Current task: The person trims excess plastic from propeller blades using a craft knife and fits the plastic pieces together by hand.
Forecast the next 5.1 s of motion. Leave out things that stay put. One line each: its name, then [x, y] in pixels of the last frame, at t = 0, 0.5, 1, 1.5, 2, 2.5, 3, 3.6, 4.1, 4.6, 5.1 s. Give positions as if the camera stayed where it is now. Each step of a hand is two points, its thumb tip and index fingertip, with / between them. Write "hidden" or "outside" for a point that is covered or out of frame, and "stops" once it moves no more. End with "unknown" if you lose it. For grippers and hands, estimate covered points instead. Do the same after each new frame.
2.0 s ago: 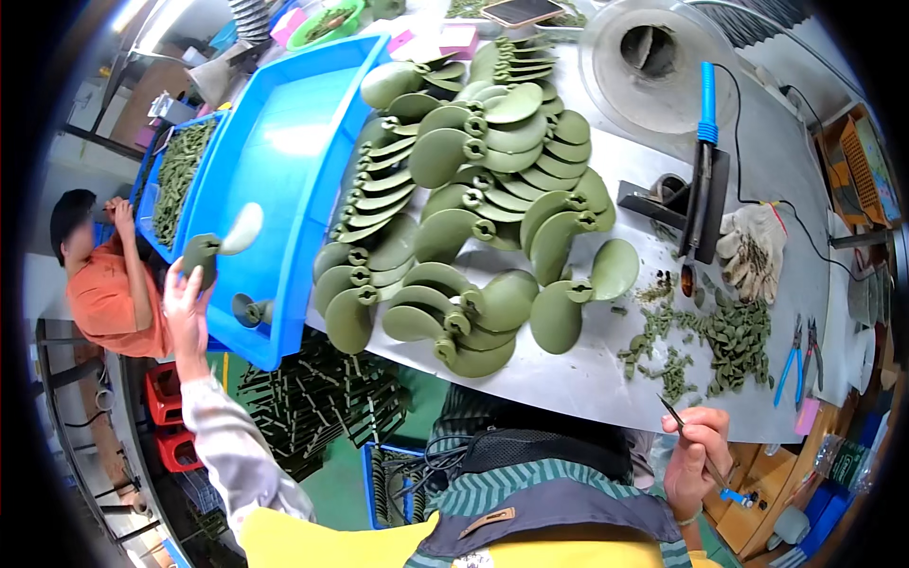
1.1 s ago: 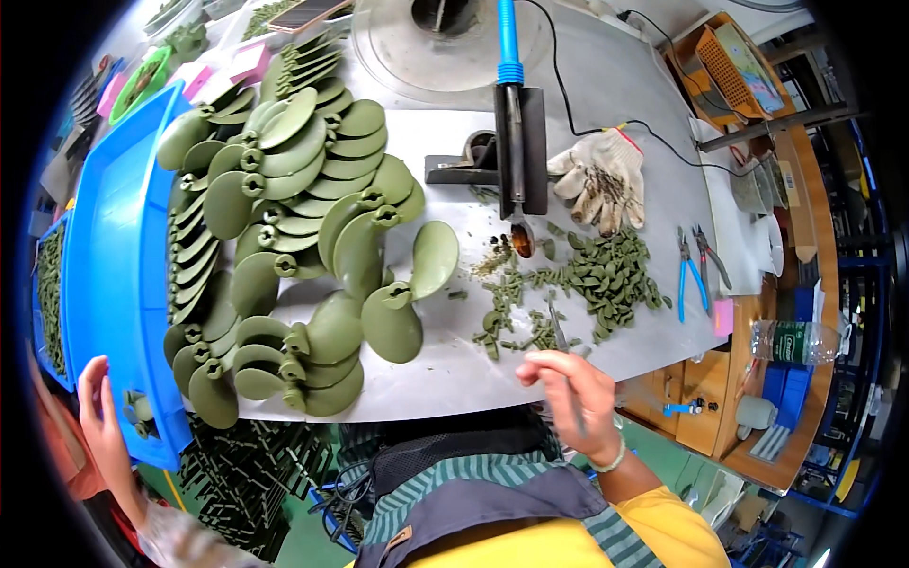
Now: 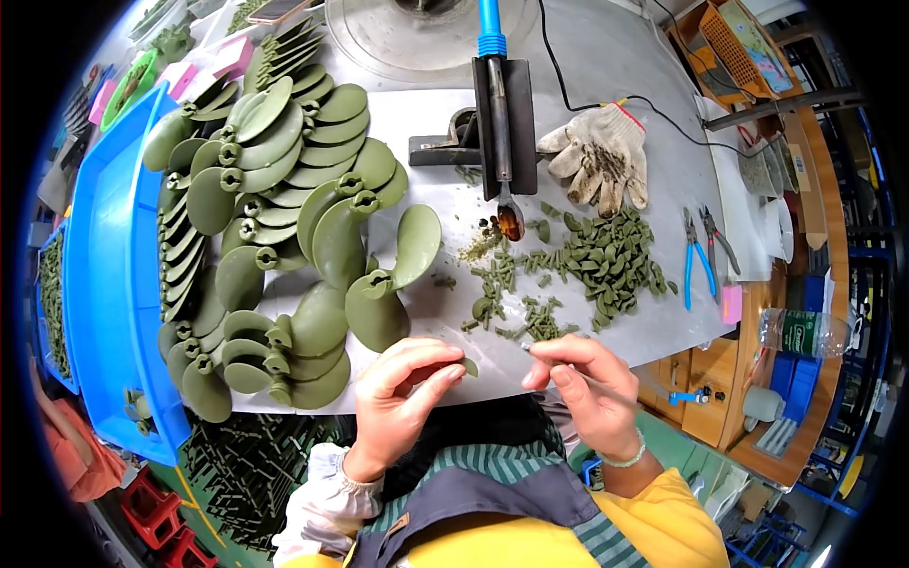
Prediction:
metal craft knife: [582, 369] [571, 380] [582, 362] [650, 292] [611, 223] [612, 222] [611, 220] [611, 220] [591, 292] [582, 297] [600, 332]
green plastic propeller: [378, 284] [378, 284] [378, 284] [392, 304] [454, 328] [471, 305] [473, 302] [475, 302] [477, 299] [479, 300] [490, 329]
small green plastic piece: [470, 366] [469, 367] [482, 355] [498, 291] [513, 229] [512, 226] [509, 225] [509, 226] [476, 284] [474, 285] [492, 325]
left hand: [456, 372]/[458, 354] [460, 374]/[459, 358] [385, 331]/[338, 287] [361, 353]/[340, 311] [406, 333]/[400, 293] [428, 307]/[421, 270] [429, 305]/[420, 268] [430, 305]/[421, 268] [428, 305]/[420, 268] [428, 306]/[420, 269] [430, 333]/[420, 293]
right hand: [557, 366]/[538, 344] [526, 377]/[516, 372] [561, 356]/[546, 357] [617, 270]/[594, 275] [573, 209]/[564, 220] [570, 208]/[563, 219] [569, 205]/[561, 217] [571, 208]/[562, 219] [533, 280]/[536, 281] [521, 292]/[524, 285] [529, 330]/[538, 316]

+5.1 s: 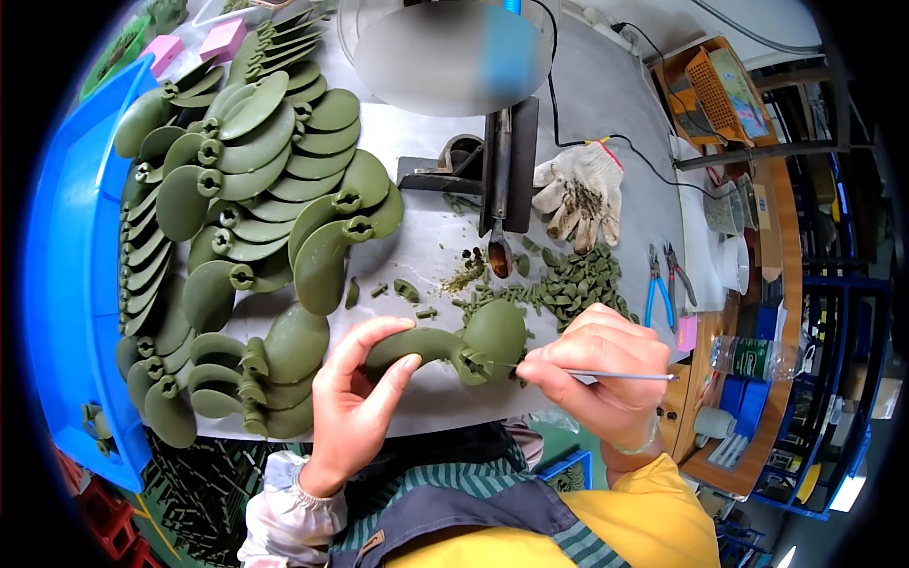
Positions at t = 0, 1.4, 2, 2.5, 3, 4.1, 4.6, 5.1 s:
metal craft knife: [589, 373] [538, 439] [556, 428] [551, 440] hidden [570, 396] [553, 400] [561, 388]
green plastic propeller: [470, 362] [420, 411] [102, 390] [84, 365] [84, 399] stops
small green plastic piece: hidden hidden hidden hidden hidden [446, 370] [450, 379] [461, 383]
left hand: [412, 366]/[403, 325] [365, 426]/[333, 403] [87, 431]/[71, 408] [78, 381]/[76, 361] [62, 393]/[55, 364] [434, 375]/[442, 352] [434, 384]/[443, 363] [226, 422]/[187, 389]
right hand: [521, 370]/[533, 359] [500, 440]/[500, 427] [548, 436]/[530, 419] [532, 441]/[513, 424] [558, 364]/[552, 344] [542, 391]/[523, 376] [523, 390]/[504, 386] [553, 377]/[524, 383]

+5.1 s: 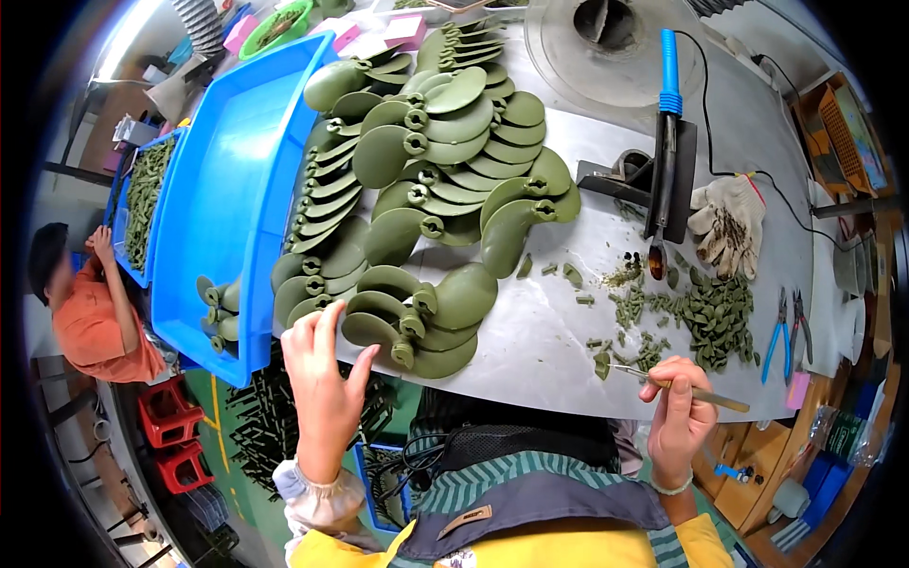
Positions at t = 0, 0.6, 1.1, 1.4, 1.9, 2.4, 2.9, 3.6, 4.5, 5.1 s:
metal craft knife: [685, 389] [739, 354] [736, 300] [735, 290] [735, 288] [735, 286] [738, 314] [757, 335] [767, 374] [765, 356]
green plastic propeller: [402, 352] [449, 404] [612, 353] [612, 336] [617, 322] [618, 321] [618, 320] [540, 358] [576, 375] [579, 385]
small green plastic piece: [602, 365] [659, 317] [661, 271] [657, 267] [656, 265] [656, 265] [649, 292] [670, 306] [694, 340] [689, 328]
left hand: [369, 349]/[345, 308] [391, 400]/[393, 374] [549, 337]/[551, 310] [553, 323]/[554, 298] [559, 316]/[560, 290] [560, 313]/[560, 289] [560, 314]/[558, 289] [480, 385]/[467, 355] [545, 348]/[595, 345] [526, 367]/[554, 337]
right hand: [681, 377]/[655, 378] [729, 338]/[712, 333] [709, 282]/[702, 280] [707, 273]/[698, 273] [708, 273]/[698, 272] [708, 269]/[697, 271] [709, 295]/[697, 299] [734, 317]/[720, 320] [754, 355]/[738, 355] [751, 339]/[734, 338]

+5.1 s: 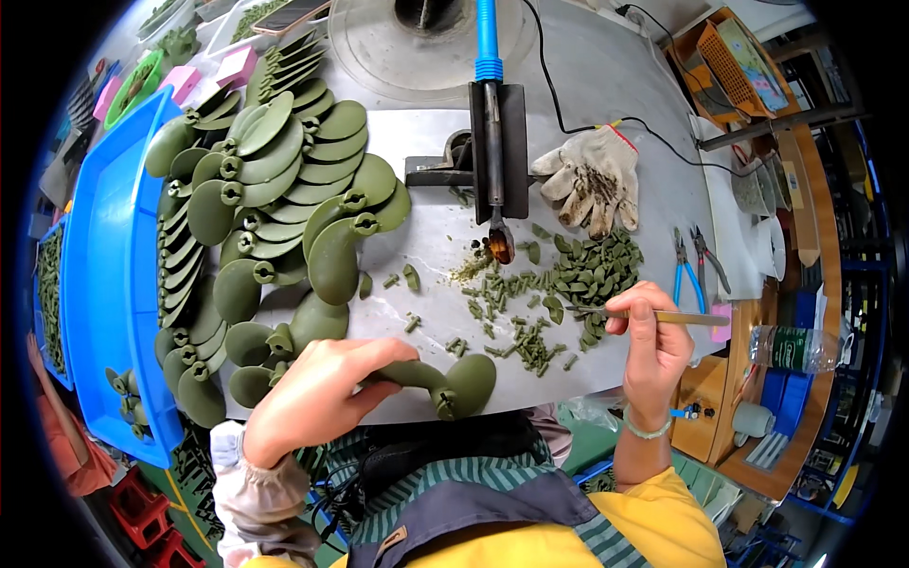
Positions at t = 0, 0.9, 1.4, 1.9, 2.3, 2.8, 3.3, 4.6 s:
metal craft knife: [656, 315] [599, 248] [599, 248] [570, 324] [559, 328] [558, 348] [597, 358] [519, 427]
green plastic propeller: [443, 398] [456, 345] [456, 340] [459, 338] [460, 341] [462, 346] [462, 374] [422, 398]
small green plastic piece: [554, 307] [501, 253] [500, 252] [463, 320] [455, 325] [465, 338] hidden hidden
left hand: [392, 388]/[408, 352] [411, 346]/[406, 308] stops
right hand: [632, 302]/[612, 304] [563, 240]/[552, 245] [562, 239]/[550, 243] [519, 317]/[520, 317] [503, 326]/[507, 324] [501, 350]/[505, 333] [543, 364]/[539, 359] [497, 431]/[485, 417]

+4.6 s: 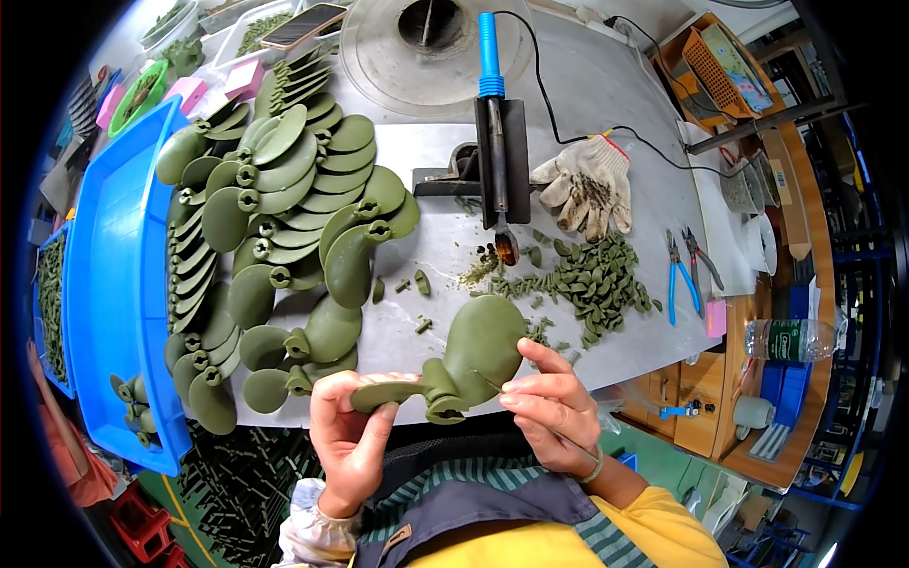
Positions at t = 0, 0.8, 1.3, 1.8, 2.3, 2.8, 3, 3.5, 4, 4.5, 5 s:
metal craft knife: [533, 416] [542, 422] [575, 402] [560, 418] [490, 463] [444, 473] [465, 454] [482, 394] [475, 426] [461, 411] [497, 406]
green plastic propeller: [440, 392] [444, 390] [427, 401] [409, 396] [324, 431] [339, 432] [335, 431] [226, 452] [115, 336] [124, 373] [124, 373]
left hand: [393, 407]/[362, 377] [393, 406]/[367, 381] [366, 392]/[351, 345] [349, 399]/[338, 352] [276, 430]/[254, 379] [287, 429]/[268, 376] [282, 423]/[267, 373] [181, 444]/[160, 406] [106, 352]/[100, 328] [103, 367]/[104, 336] [285, 395]/[282, 335]
right hand: [512, 421]/[500, 407] [509, 415]/[502, 403] [551, 398]/[538, 388] [514, 420]/[509, 409] [441, 464]/[422, 452] [406, 469]/[380, 456] [412, 454]/[393, 441] [464, 397]/[441, 401] [465, 431]/[441, 434] [446, 416]/[424, 417] [483, 411]/[461, 408]

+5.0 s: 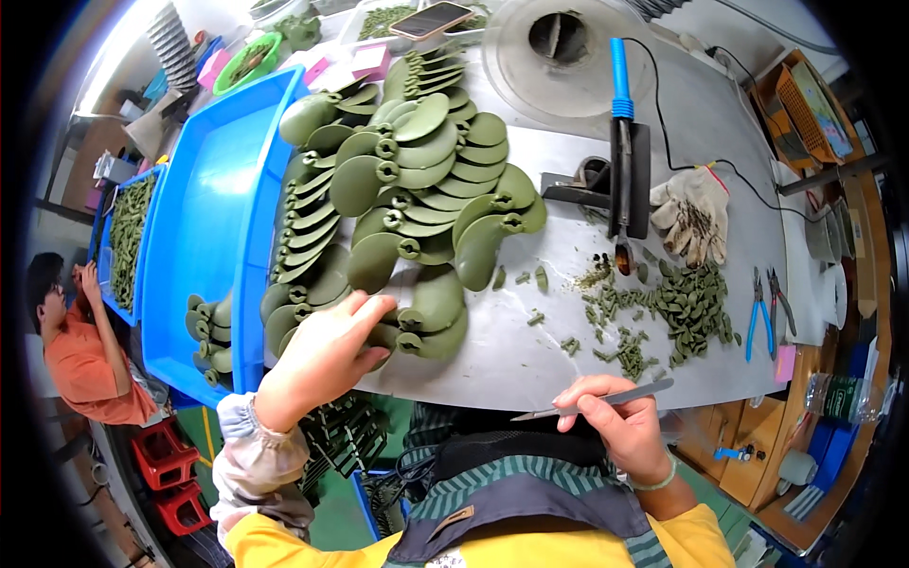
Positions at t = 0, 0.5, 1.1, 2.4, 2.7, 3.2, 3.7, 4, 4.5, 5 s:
metal craft knife: [596, 400] [680, 375] [718, 372] [679, 397] [671, 394] [665, 408] [634, 395] [663, 383] [671, 406] [676, 404]
green plastic propeller: [408, 342] [487, 330] [494, 324] [449, 308] stops
green plastic propeller: [412, 318] [519, 339] [479, 358] [433, 347] stops
small green plastic piece: hidden hidden hidden [578, 350] [576, 351] [585, 352] [591, 392] [584, 400] [586, 378] [592, 385]
left hand: [385, 360]/[399, 302] [472, 380]/[465, 361] [439, 370]/[498, 342] [563, 354]/[573, 333] [555, 353]/[567, 335] [572, 357]/[579, 345] [581, 397]/[584, 373] [577, 402]/[590, 383] [570, 385]/[577, 365] [565, 398]/[575, 364]
right hand: [583, 403]/[563, 398] [674, 367]/[657, 366] [699, 344]/[686, 330] [656, 377]/[653, 348] [650, 377]/[640, 350] [636, 383]/[632, 358] [602, 401]/[610, 377] [643, 394]/[640, 361] [636, 397]/[636, 390] [656, 394]/[644, 394]

